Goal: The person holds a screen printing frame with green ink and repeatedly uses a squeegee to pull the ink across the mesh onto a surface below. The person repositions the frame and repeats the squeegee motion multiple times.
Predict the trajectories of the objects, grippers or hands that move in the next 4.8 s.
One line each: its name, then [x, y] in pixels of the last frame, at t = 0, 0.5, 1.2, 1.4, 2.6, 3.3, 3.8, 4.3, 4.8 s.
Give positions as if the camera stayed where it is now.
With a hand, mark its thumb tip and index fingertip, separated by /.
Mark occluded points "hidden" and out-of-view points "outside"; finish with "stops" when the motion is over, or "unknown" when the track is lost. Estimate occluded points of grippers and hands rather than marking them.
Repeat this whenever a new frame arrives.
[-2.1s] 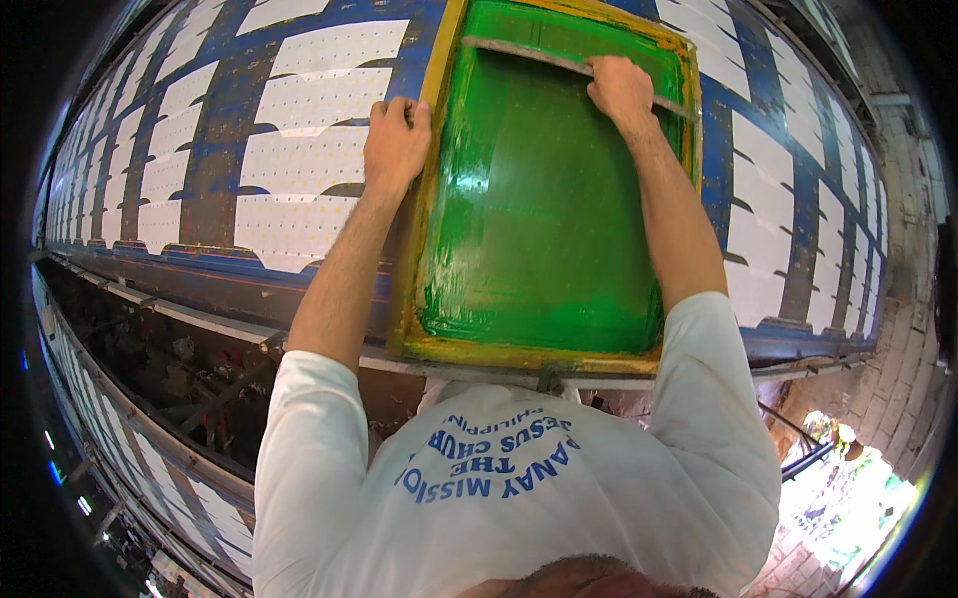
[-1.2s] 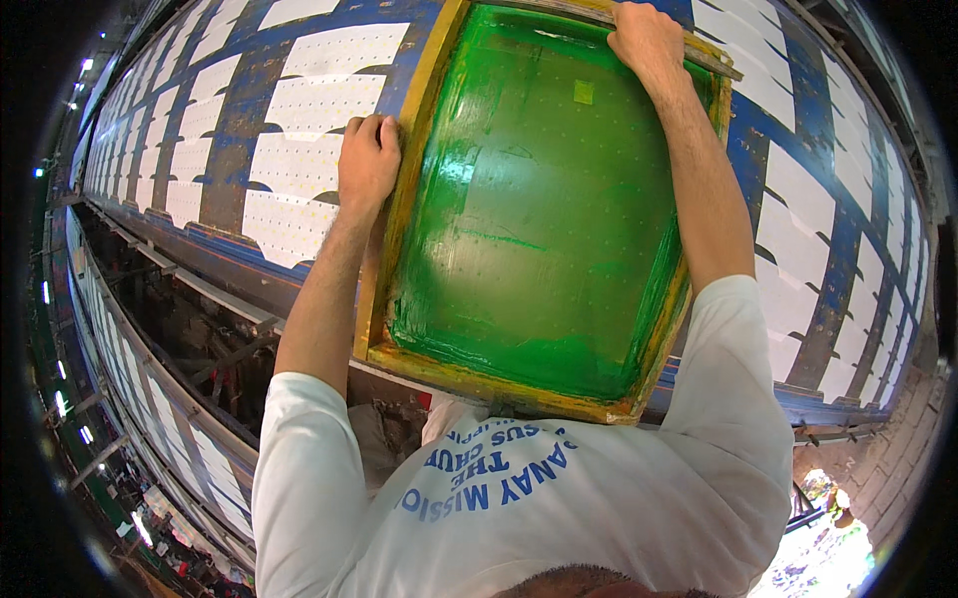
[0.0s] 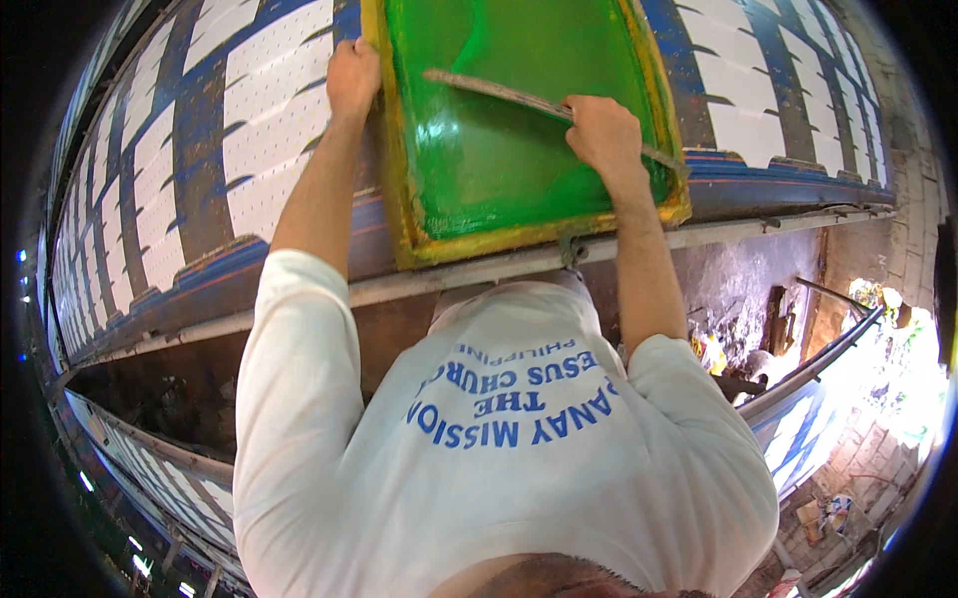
yellow screen printing frame with green mesh: [524, 90] [526, 86] [500, 93] [530, 80] [691, 74] [722, 85] [703, 85] [713, 89] [715, 91]
dark flat squeegee: [557, 112] [545, 204] [558, 236] [539, 232] [715, 207] [739, 212] [754, 206] [746, 199] [738, 154]
left hand: [362, 40]/[356, 50] [369, 39]/[355, 45] [343, 48]/[329, 55] [340, 52]/[327, 60] outside/[509, 1] [605, 23]/[581, 22] [624, 25]/[600, 24] [632, 22]/[607, 19] [632, 19]/[608, 18]
right hand: [578, 126]/[575, 114] [576, 206]/[563, 193] [606, 205]/[607, 169] [645, 153]/[659, 127] [770, 152]/[772, 133] [785, 163]/[787, 143] [774, 236]/[760, 205] [767, 209]/[757, 184] [755, 171]/[748, 146]

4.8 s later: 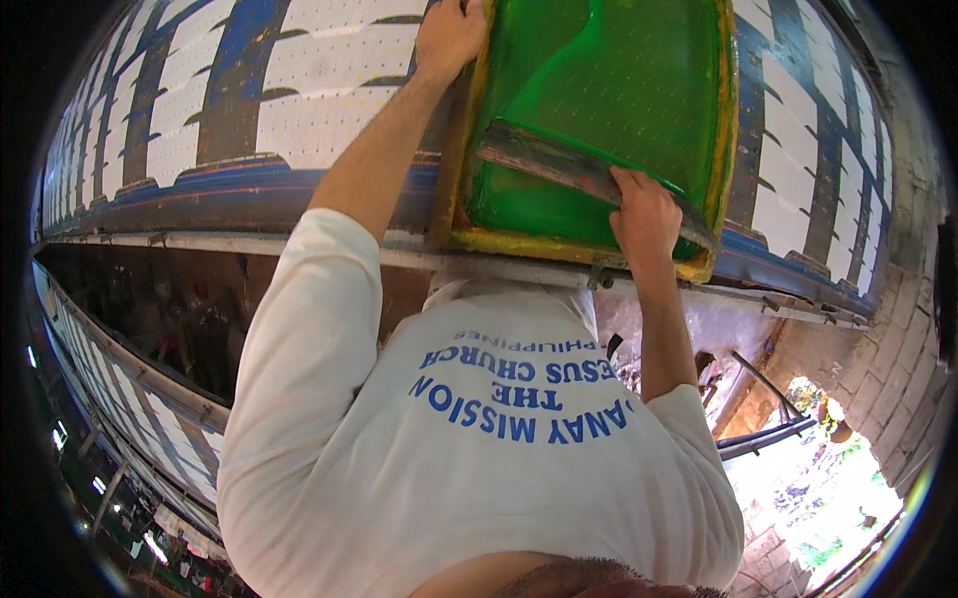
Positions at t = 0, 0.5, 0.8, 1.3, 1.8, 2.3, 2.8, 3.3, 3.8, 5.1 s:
yellow screen printing frame with green mesh: [599, 97] [597, 87] [589, 89] [587, 87] [584, 96] [590, 109] [595, 100] [579, 97] [607, 94] [781, 166]
dark flat squeegee: [599, 179] outside outside outside outside [603, 164] [596, 204] [584, 250] [590, 252] [769, 290]
left hand: [477, 1]/[463, 2] [461, 8]/[453, 14] [452, 12]/[441, 19] [451, 13]/[438, 20] [452, 9]/[441, 16] outside/[445, 5] outside outside [445, 0]/outside [703, 72]/[680, 57]
right hand: [621, 208]/[617, 172] [632, 15]/[632, 8] outside outside outside [632, 175]/[624, 161] [620, 226]/[617, 210] [613, 271]/[615, 239] [687, 206]/[705, 189] [803, 253]/[811, 236]

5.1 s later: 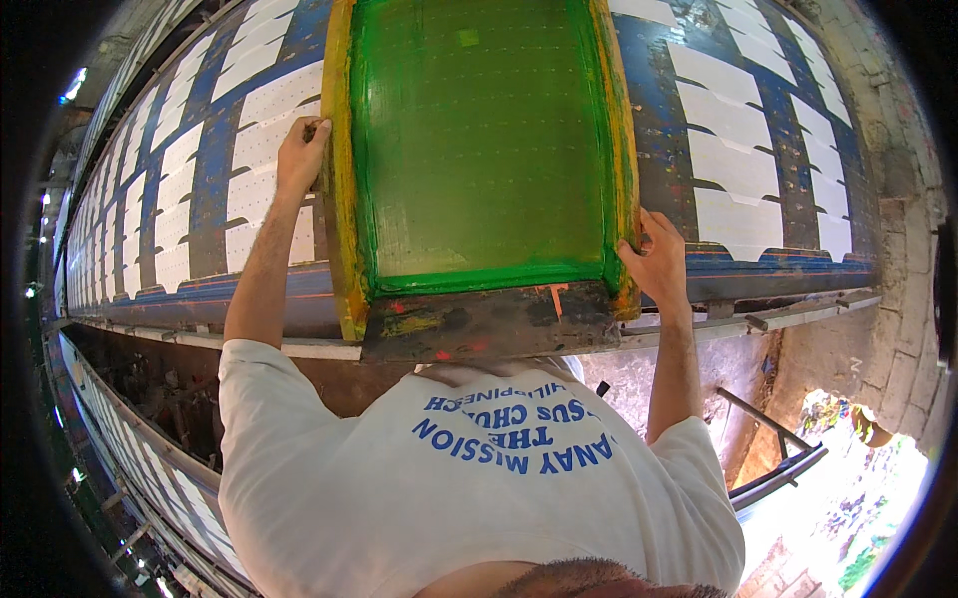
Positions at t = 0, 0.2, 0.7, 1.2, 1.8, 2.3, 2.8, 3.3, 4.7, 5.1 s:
yellow screen printing frame with green mesh: [482, 142] [494, 141] [486, 149] [498, 170] [490, 177] [482, 154] [479, 159] [477, 167] [503, 173] [486, 166]
dark flat squeegee: [491, 323] [500, 323] [488, 324] [480, 309] [491, 296] [498, 117] [488, 7] [490, 10] [490, 319] [495, 320]
left hand: [325, 122]/[318, 121] [333, 116]/[324, 117] [341, 107]/[331, 121] [349, 100]/[344, 109] [356, 99]/[352, 109] [349, 110]/[347, 121] [342, 118]/[338, 132] [341, 116]/[336, 132] [355, 112]/[341, 114] [343, 112]/[327, 117]
right hand: [622, 240]/[633, 206] [628, 247]/[641, 212] [567, 307]/[570, 265] [538, 314]/[511, 287] [537, 307]/[515, 279] [517, 126]/[506, 110] [497, 10]/[500, 2] [494, 10]/[501, 4] [509, 325]/[498, 298] [651, 254]/[664, 230]

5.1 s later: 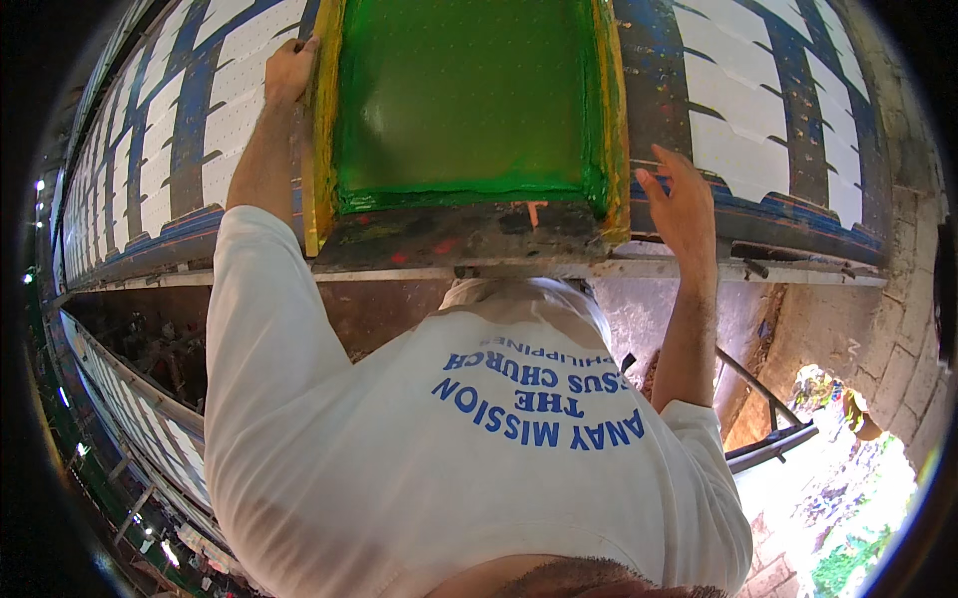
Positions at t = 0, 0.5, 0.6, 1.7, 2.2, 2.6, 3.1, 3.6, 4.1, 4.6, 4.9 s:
yellow screen printing frame with green mesh: [467, 87] [470, 71] [472, 66] [721, 98] [733, 100] [721, 96] [683, 98] [706, 115] [711, 116] [705, 103] [701, 96]
dark flat squeegee: [461, 236] [458, 240] [460, 239] [731, 249] [745, 245] [732, 245] [734, 246] [733, 233] [739, 219] [727, 82] outside
left hand: [317, 38]/[303, 45] [312, 44]/[301, 53] [313, 44]/[302, 52] outside outside [577, 7]/[543, 2] [590, 10]/[554, 3] [610, 11]/[591, 5] [611, 7]/[588, 5] [591, 8]/[574, 12] [586, 10]/[570, 25]
right hand: [637, 172]/[653, 149] [603, 171]/[622, 148] [606, 170]/[618, 148] [798, 203]/[799, 187] [802, 205]/[802, 187] [791, 203]/[792, 186] [772, 254]/[778, 212] [756, 240]/[743, 213] [759, 235]/[746, 208] [739, 95]/[729, 77] outside

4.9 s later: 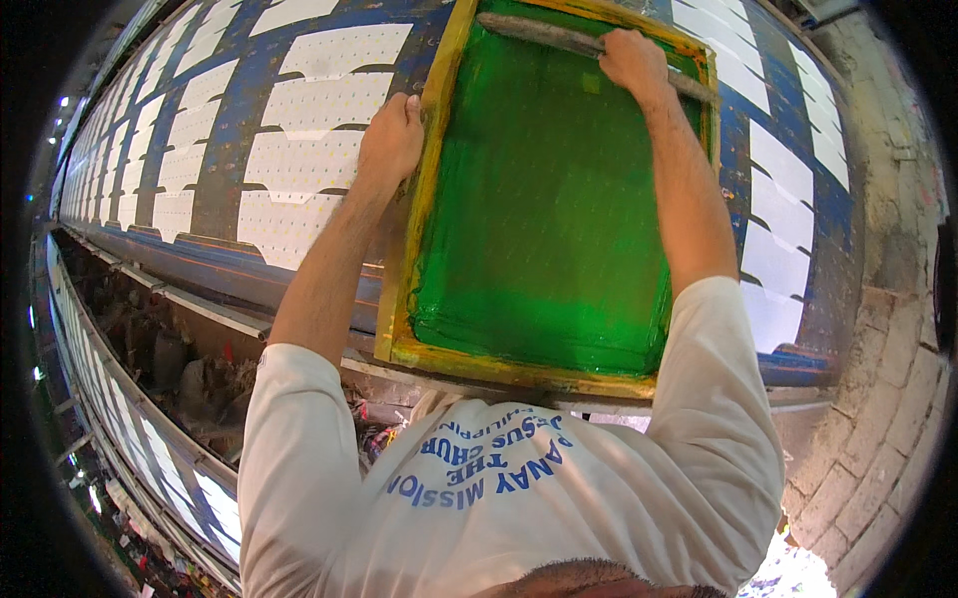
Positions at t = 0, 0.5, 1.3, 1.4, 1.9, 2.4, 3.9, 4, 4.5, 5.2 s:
yellow screen printing frame with green mesh: [557, 187] [547, 195] [560, 215] [560, 216] [563, 208] [547, 187] [767, 258] [773, 262] [770, 265] [742, 264]
dark flat squeegee: [602, 49] [609, 13] [561, 278] [552, 321] [544, 345] [544, 373] [747, 394] [751, 395] [746, 392] [741, 375]
left hand: [414, 98]/[408, 113] [409, 100]/[399, 117] [432, 84]/[415, 94] [438, 84]/[419, 93] [435, 89]/[419, 91] [417, 93]/[393, 87] [679, 151]/[645, 134] [692, 163]/[662, 149] [690, 173]/[662, 157] [702, 165]/[680, 156]
right hand: [607, 60]/[609, 51] [613, 21]/[621, 16] [595, 294]/[577, 267] [579, 334]/[567, 305] [575, 364]/[558, 331] [663, 350]/[669, 322] [799, 343]/[810, 320] [800, 346]/[810, 323] [797, 349]/[812, 329] [760, 388]/[757, 370]

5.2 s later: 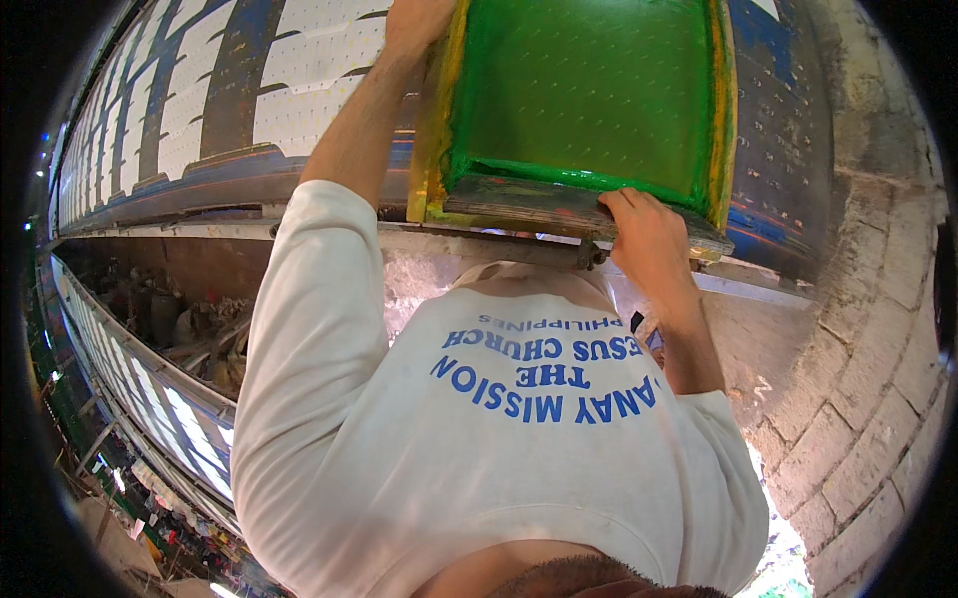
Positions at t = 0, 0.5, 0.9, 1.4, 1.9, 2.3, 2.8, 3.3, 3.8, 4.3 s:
yellow screen printing frame with green mesh: [584, 82] [582, 79] [586, 72] [572, 66] [573, 69] [574, 91] [589, 89] [592, 82] [584, 60] [604, 63]
dark flat squeegee: [587, 212] [599, 194] [591, 166] outside outside outside [597, 165] [596, 192] [597, 231] [592, 230]
left hand: outside outside outside outside/[429, 1] outside/[423, 7] outside outside outside outside outside
right hand: [620, 230]/[604, 201] [644, 215]/[619, 183] [623, 189]/[608, 155] outside outside outside [632, 173]/[610, 152] [633, 208]/[608, 179] [696, 244]/[711, 208] [698, 234]/[700, 211]

